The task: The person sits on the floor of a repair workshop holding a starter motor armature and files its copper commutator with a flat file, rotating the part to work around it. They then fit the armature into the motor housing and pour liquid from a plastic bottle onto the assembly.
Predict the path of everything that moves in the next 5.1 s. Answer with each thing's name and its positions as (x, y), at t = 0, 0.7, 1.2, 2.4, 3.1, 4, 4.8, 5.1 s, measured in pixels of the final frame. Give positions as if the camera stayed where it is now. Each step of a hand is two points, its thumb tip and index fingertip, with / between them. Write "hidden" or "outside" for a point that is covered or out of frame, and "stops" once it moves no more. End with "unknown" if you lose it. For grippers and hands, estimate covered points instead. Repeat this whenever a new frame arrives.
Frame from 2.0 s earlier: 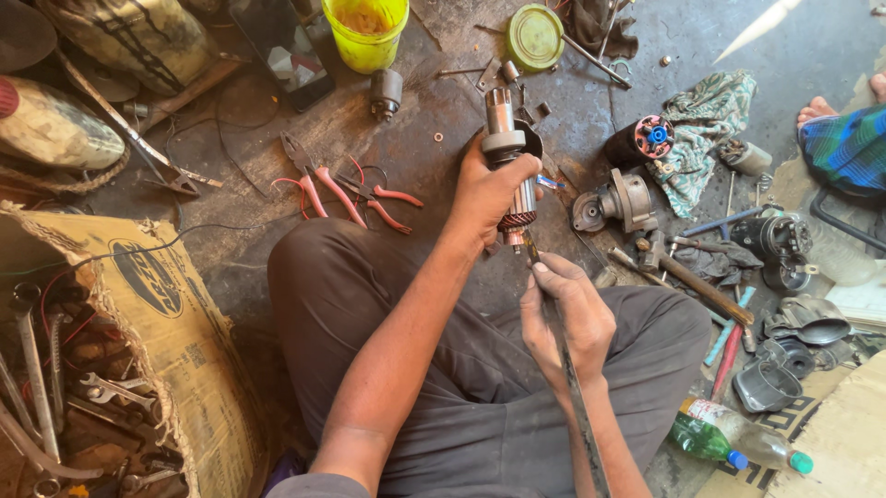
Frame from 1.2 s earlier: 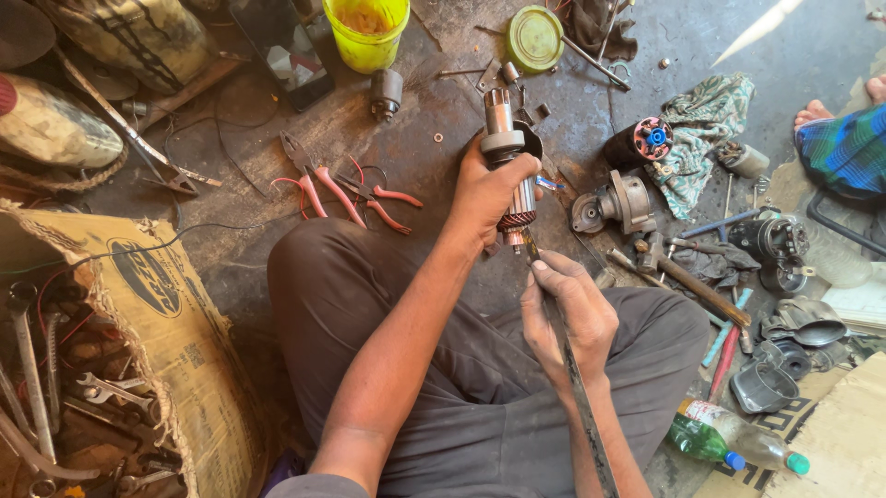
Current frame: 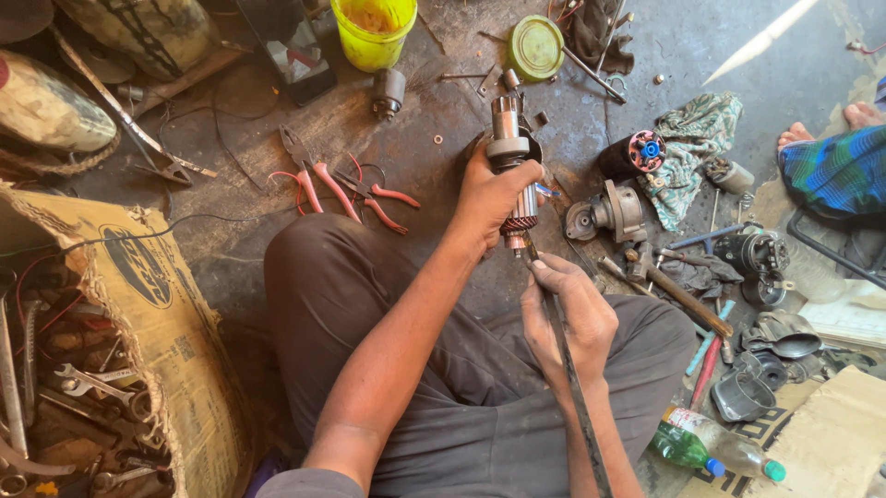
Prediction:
starter motor armature: (512, 174) (503, 171) (499, 166) (495, 173) (481, 160) (499, 171) (501, 168) (506, 174)
long flat metal file blade: (570, 373) (586, 383) (613, 376) (549, 363) (623, 379) (566, 360) (608, 380) (578, 371)
left hand: (540, 167)/(525, 148) (529, 156)/(516, 139) (525, 154)/(510, 138) (521, 160)/(503, 145) (502, 147)/(492, 136) (525, 161)/(508, 144) (523, 160)/(516, 140) (531, 169)/(520, 149)
right hand: (532, 280)/(540, 269) (517, 297)/(523, 287) (564, 287)/(572, 268) (527, 276)/(528, 257) (579, 315)/(614, 308) (524, 269)/(529, 241) (558, 297)/(567, 266) (536, 282)/(550, 254)

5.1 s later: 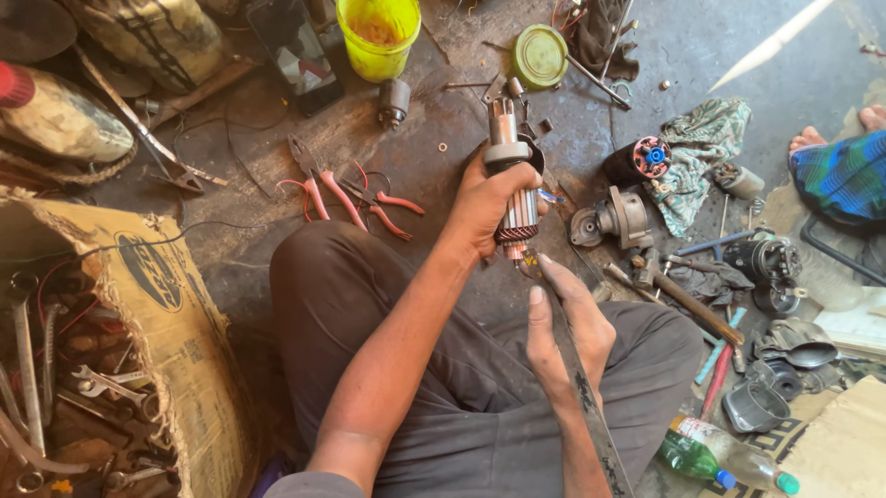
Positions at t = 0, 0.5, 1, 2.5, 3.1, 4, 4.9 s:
starter motor armature: (509, 180) (506, 180) (506, 186) (518, 194) (511, 204) (505, 205) (507, 197)
long flat metal file blade: (579, 376) (548, 377) (568, 408) (622, 336) (575, 380) (551, 376) (607, 386)
black cylindrical motor housing: (523, 159) (523, 159) (523, 159) (483, 191) hidden hidden hidden
left hand: (534, 175)/(524, 156) (531, 175)/(519, 156) (528, 175)/(519, 155) (543, 197)/(501, 142) (531, 191)/(497, 154) (530, 202)/(487, 154) (532, 190)/(490, 150)
right hand: (537, 288)/(551, 259) (530, 283)/(532, 256) (505, 324)/(497, 303) (586, 253)/(567, 236) (536, 277)/(543, 257) (533, 275)/(541, 253) (526, 310)/(524, 291)

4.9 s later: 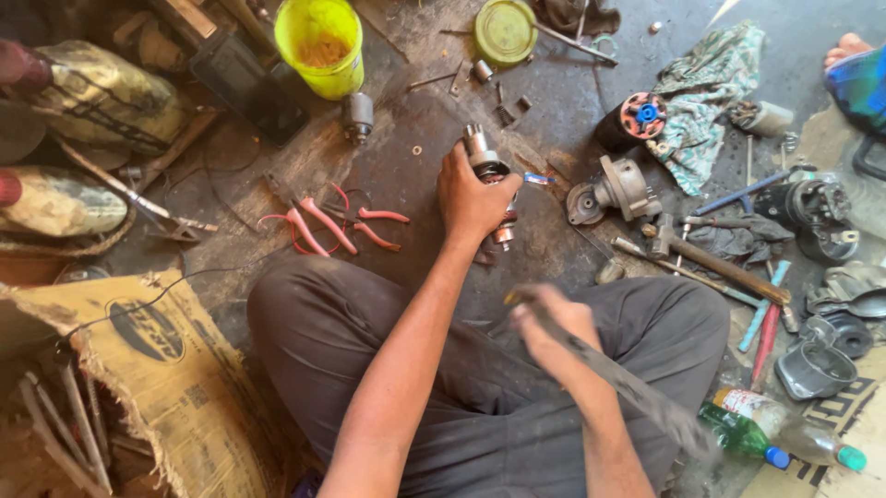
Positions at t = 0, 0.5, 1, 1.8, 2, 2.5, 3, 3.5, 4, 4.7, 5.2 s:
long flat metal file blade: (615, 375) (596, 349) (568, 359) (604, 344) (604, 343) (601, 341) (605, 341) (588, 345) (629, 369) (608, 337) (581, 351)
left hand: (515, 175)/(465, 140) (514, 176)/(467, 141) (516, 175)/(457, 117) (514, 175)/(455, 115) (514, 177)/(457, 116) (514, 173)/(457, 116) (511, 175)/(456, 116) (510, 176)/(456, 114) (509, 176)/(458, 117) (508, 176)/(457, 108) (511, 169)/(467, 110)
right hand: (520, 305)/(516, 285) (527, 252)/(531, 228) (523, 257)/(523, 232) (530, 250)/(531, 224) (528, 249)/(529, 223) (525, 274)/(516, 264) (529, 249)/(531, 225) (527, 247)/(524, 224) (545, 281)/(543, 259) (529, 245)/(527, 222) (530, 257)/(528, 234)

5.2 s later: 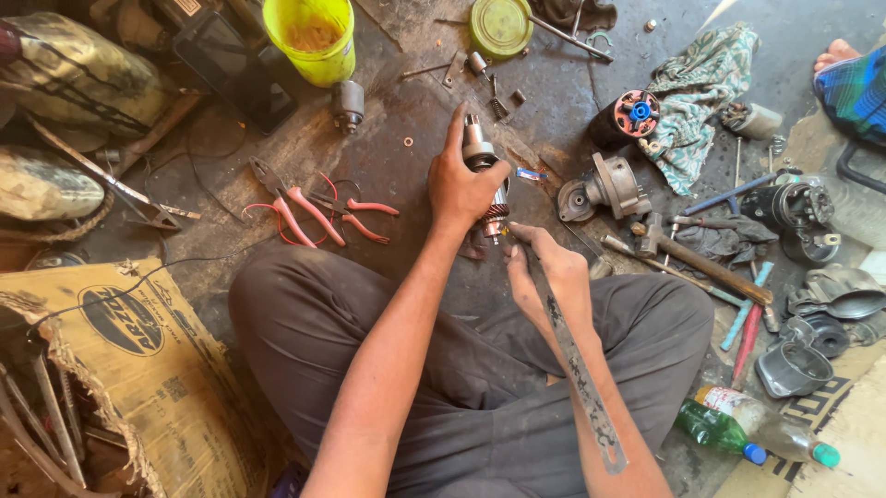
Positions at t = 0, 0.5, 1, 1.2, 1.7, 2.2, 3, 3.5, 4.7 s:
long flat metal file blade: (569, 347) (601, 352) (568, 349) (565, 347) (574, 384) (540, 322) (612, 307) stops
right hand: (520, 252)/(518, 229) (526, 249)/(528, 227) (512, 244)/(512, 220) (511, 240)/(511, 218) (492, 302)/(484, 284) (576, 291)/(562, 229) (516, 234)/(519, 214) (508, 233)/(509, 218) (512, 236)/(510, 216)

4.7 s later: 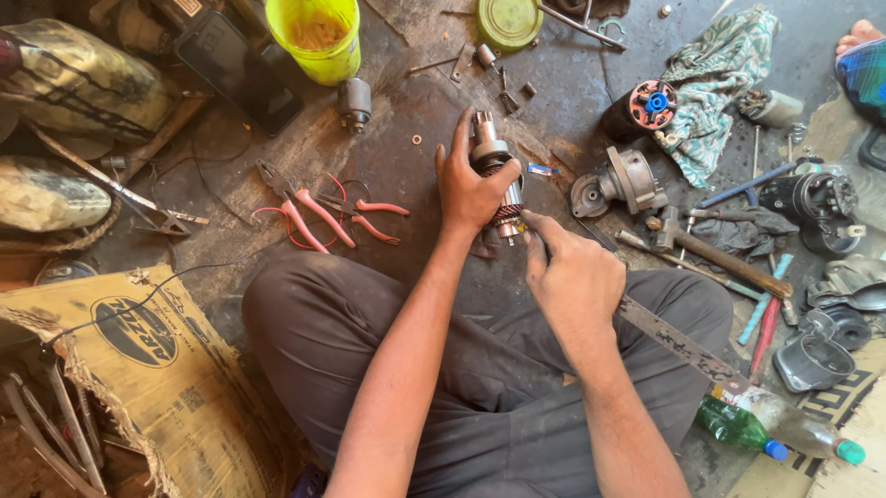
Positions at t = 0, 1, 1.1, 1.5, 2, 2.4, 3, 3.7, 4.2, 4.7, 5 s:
long flat metal file blade: (630, 310) (641, 322) (638, 317) (633, 310) (635, 307) (664, 307) (644, 338) (643, 317) (647, 362) (642, 311) (645, 309)
left hand: (517, 165)/(469, 108) (510, 160)/(467, 107) (509, 159)/(466, 106) (510, 161)/(465, 101) (516, 161)/(505, 124) (527, 170)/(510, 128) (524, 168)/(508, 123) (524, 167)/(511, 139) (521, 170)/(508, 138) (519, 167)/(506, 127) (523, 163)/(509, 126)
right hand: (528, 236)/(526, 216) (541, 242)/(542, 221) (534, 239)/(535, 218) (531, 234)/(533, 214) (531, 234)/(531, 214) (533, 246)/(530, 232) (539, 264)/(542, 250) (535, 243)/(530, 225) (542, 290)/(542, 277) (540, 234)/(542, 214) (539, 233)/(538, 215)

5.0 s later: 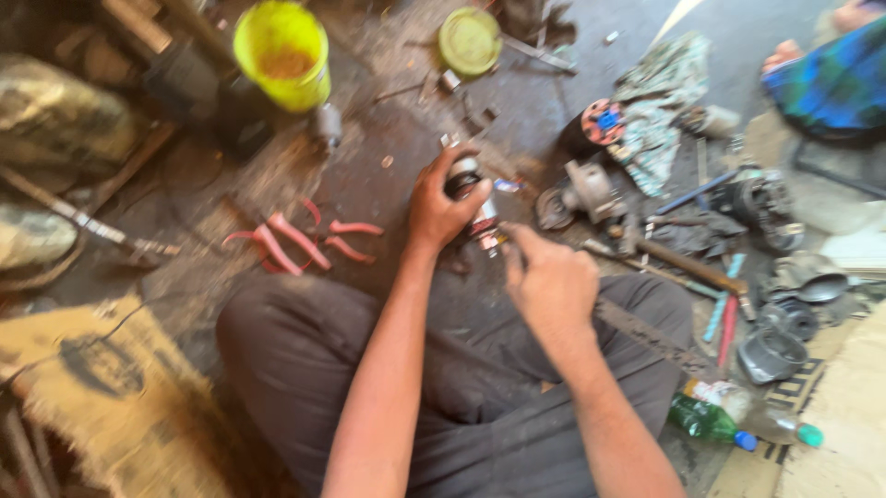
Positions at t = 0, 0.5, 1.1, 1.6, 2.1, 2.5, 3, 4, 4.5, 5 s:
long flat metal file blade: (609, 313) (619, 310) (619, 340) (613, 311) (610, 311) (615, 309) (614, 307) (638, 375) (618, 303) (618, 303)
right hand: (506, 247)/(505, 229) (506, 257)/(500, 238) (529, 269)/(527, 248) (507, 244)/(506, 225) (511, 244)/(505, 224) (505, 247)/(504, 233) (502, 251)/(502, 236) (544, 296)/(548, 268) (512, 240)/(510, 221) (509, 245)/(507, 225)

